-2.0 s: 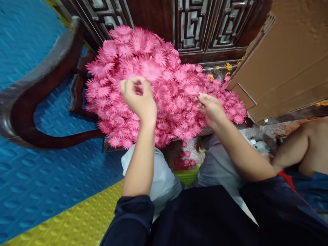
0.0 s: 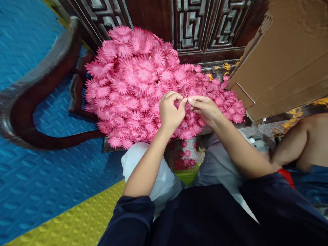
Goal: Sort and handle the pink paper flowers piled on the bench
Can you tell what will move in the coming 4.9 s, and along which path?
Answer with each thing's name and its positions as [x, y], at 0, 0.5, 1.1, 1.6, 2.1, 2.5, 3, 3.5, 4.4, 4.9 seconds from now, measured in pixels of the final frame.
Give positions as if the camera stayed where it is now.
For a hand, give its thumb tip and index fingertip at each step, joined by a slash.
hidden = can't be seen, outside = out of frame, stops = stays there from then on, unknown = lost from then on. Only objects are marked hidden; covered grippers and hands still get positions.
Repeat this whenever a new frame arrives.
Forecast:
stack of pink paper flowers: [186, 94] [188, 93] [189, 91] [188, 93] [187, 92] [188, 93] [194, 88] [189, 92] stops
left hand: [185, 99]/[184, 103] [184, 96]/[184, 101] [187, 97]/[188, 98] [186, 98]/[187, 101] [191, 99]/[185, 100] [186, 93]/[182, 99] [148, 85]/[141, 80] [190, 98]/[184, 97] [189, 97]/[187, 98] [191, 101]/[189, 100]
right hand: [188, 101]/[187, 100] [189, 97]/[188, 97] [192, 94]/[192, 96] [191, 96]/[190, 98] [190, 98]/[190, 100] [191, 93]/[193, 98] [200, 89]/[202, 91] [191, 95]/[193, 96] [189, 97]/[192, 98] [191, 95]/[194, 96]

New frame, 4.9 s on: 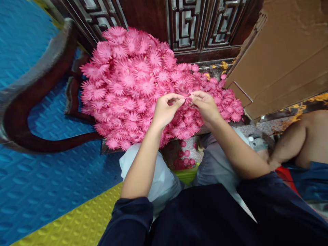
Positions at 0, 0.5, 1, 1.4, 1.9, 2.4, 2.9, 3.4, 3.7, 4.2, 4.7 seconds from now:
stack of pink paper flowers: [185, 92] [186, 94] [191, 89] [185, 92] [185, 93] [183, 94] [199, 85] [186, 89] [183, 92] [191, 91] [183, 92]
left hand: [187, 101]/[185, 99] [191, 100]/[184, 102] [150, 85]/[140, 75] [188, 100]/[186, 100] [183, 100]/[183, 102] [181, 99]/[183, 98] [140, 79]/[143, 84] [188, 97]/[184, 98] [184, 97]/[184, 100] [134, 81]/[129, 75] [186, 98]/[183, 99]
right hand: [187, 95]/[191, 96] [189, 94]/[191, 96] [198, 88]/[200, 89] [187, 97]/[189, 97] [186, 96]/[188, 97] [183, 98]/[185, 98] [199, 87]/[198, 90] [188, 95]/[189, 96] [186, 96]/[188, 97] [197, 89]/[196, 90] [188, 96]/[185, 96]

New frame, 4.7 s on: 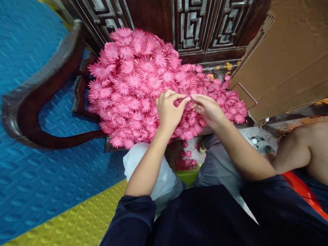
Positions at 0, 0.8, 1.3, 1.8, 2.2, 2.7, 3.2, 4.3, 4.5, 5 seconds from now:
left hand: [190, 98]/[187, 99] [191, 96]/[189, 98] [188, 95]/[188, 97] [193, 98]/[190, 98] [186, 96]/[187, 97] [185, 90]/[183, 97] [181, 90]/[179, 99] [186, 98]/[188, 99] [186, 97]/[185, 101] [187, 93]/[182, 100]
right hand: [192, 96]/[190, 96] [192, 95]/[192, 95] [193, 95]/[192, 95] [191, 96]/[192, 96] [192, 94]/[193, 93] [195, 92]/[198, 91] [201, 96]/[203, 94] [192, 97]/[196, 95] [191, 97]/[196, 95] [194, 95]/[199, 94]

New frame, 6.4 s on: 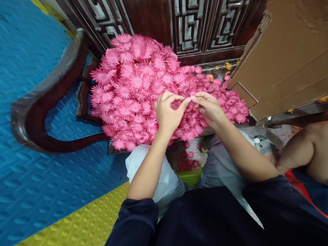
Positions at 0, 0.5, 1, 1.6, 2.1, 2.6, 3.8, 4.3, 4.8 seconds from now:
stack of pink paper flowers: [189, 92] [201, 90] [188, 94] [188, 96] [189, 96] [197, 92] [189, 92] [190, 96] [191, 95]
left hand: [189, 98]/[185, 103] [145, 80]/[145, 89] [177, 94]/[174, 92] [191, 101]/[187, 104] [188, 93]/[183, 101] [145, 84]/[141, 84] [191, 98]/[189, 100] [192, 99]/[187, 102] [192, 99]/[191, 103]
right hand: [192, 98]/[196, 96] [203, 89]/[208, 89] [191, 98]/[197, 97] [190, 100]/[195, 100] [191, 95]/[198, 96] [204, 89]/[206, 89] [193, 98]/[192, 93] [192, 99]/[194, 93] [195, 95]/[199, 92]

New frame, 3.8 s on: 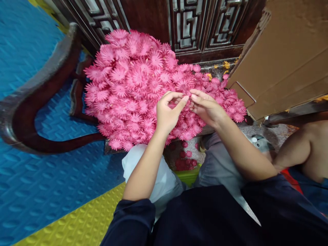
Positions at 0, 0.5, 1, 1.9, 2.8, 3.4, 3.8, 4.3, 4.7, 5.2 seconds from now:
stack of pink paper flowers: [187, 91] [188, 95] [189, 94] [167, 84] [182, 92] [178, 91] [183, 91] [183, 90] [192, 85] [184, 92]
pink paper flower: hidden hidden hidden hidden hidden hidden hidden hidden [177, 92] [144, 80]
left hand: [190, 97]/[187, 99] [190, 98]/[185, 101] [190, 99]/[189, 102] [172, 87]/[168, 97] [182, 96]/[178, 99] [179, 97]/[179, 99] [180, 95]/[181, 97] [184, 96]/[183, 97] [177, 90]/[174, 95] [162, 93]/[155, 87]
right hand: [191, 97]/[191, 92] [190, 98]/[193, 92] [193, 94]/[198, 91] [223, 80]/[222, 82] [192, 84]/[192, 84] [177, 96]/[179, 94] [186, 88]/[185, 93] [185, 88]/[185, 92] [200, 82]/[193, 87] [190, 88]/[187, 89]

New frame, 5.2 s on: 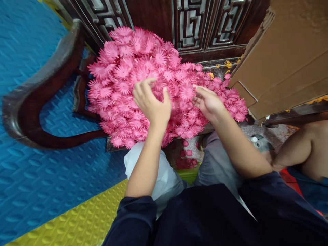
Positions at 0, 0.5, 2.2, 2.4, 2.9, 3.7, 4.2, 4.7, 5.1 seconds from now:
pink paper flower: hidden hidden [230, 92] [242, 83] [207, 75] hidden hidden hidden hidden
pink paper flower: hidden hidden hidden hidden hidden [239, 87] [227, 86] hidden hidden
pink paper flower: hidden hidden hidden hidden hidden hidden hidden [225, 91] [228, 84]
left hand: [166, 90]/[159, 84] [188, 95]/[186, 100] [185, 96]/[184, 91] [183, 96]/[182, 91] [180, 96]/[179, 91] [185, 97]/[185, 94] [187, 99]/[187, 96] [187, 99]/[187, 96] [189, 101]/[190, 98]
right hand: [194, 86]/[191, 87] [188, 91]/[188, 93] [225, 96]/[228, 97] [238, 88]/[243, 90] [207, 81]/[207, 74] [234, 90]/[236, 86] [226, 89]/[225, 88] [225, 96]/[222, 95] [235, 83]/[231, 84]

